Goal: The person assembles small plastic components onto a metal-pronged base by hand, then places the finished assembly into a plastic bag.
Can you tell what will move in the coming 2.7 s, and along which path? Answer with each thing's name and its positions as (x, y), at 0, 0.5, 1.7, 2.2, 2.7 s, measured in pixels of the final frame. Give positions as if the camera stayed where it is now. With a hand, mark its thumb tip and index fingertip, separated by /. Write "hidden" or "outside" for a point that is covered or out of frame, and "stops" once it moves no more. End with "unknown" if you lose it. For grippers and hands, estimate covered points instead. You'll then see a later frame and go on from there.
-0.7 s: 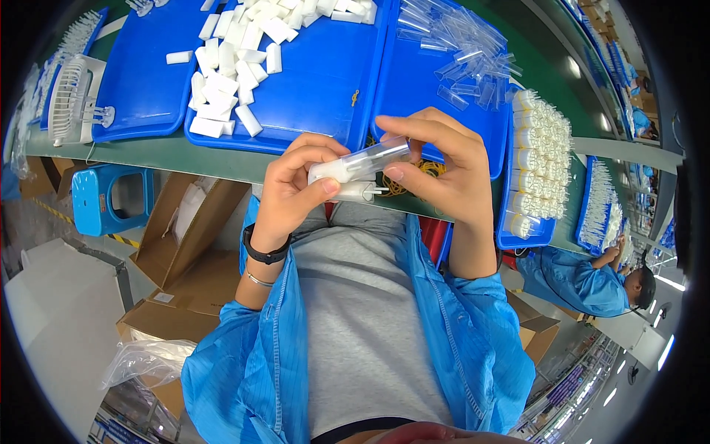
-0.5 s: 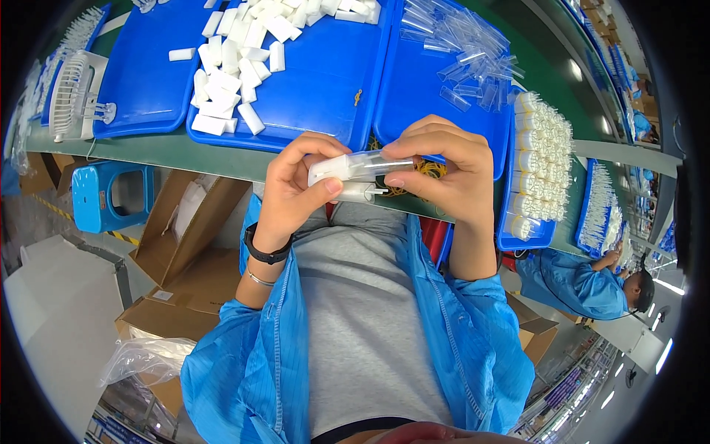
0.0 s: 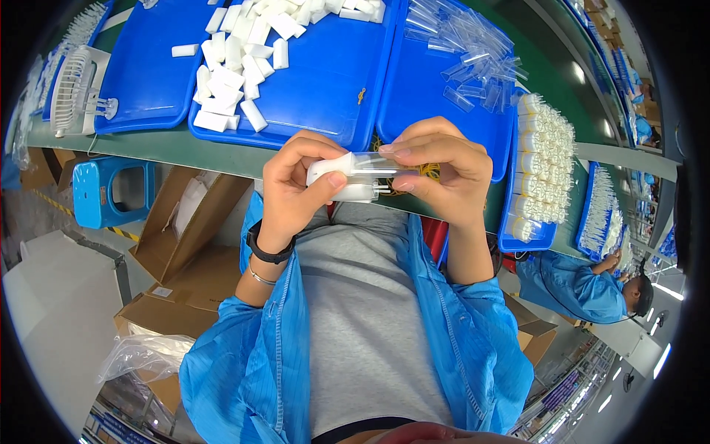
bunch of white plastic pronged bases: (342, 178) (336, 172) (337, 192) (346, 163) (344, 162)
clear plastic cap: (383, 164) (377, 162) (378, 181) (393, 157) (384, 154)
left hand: (344, 176)/(339, 156) (341, 168)/(333, 152) (343, 191)/(344, 170) (329, 181)/(329, 131) (336, 184)/(331, 137)
right hand: (388, 186)/(395, 158) (379, 181)/(388, 158) (388, 197)/(396, 179) (389, 168)/(386, 143) (361, 167)/(353, 147)

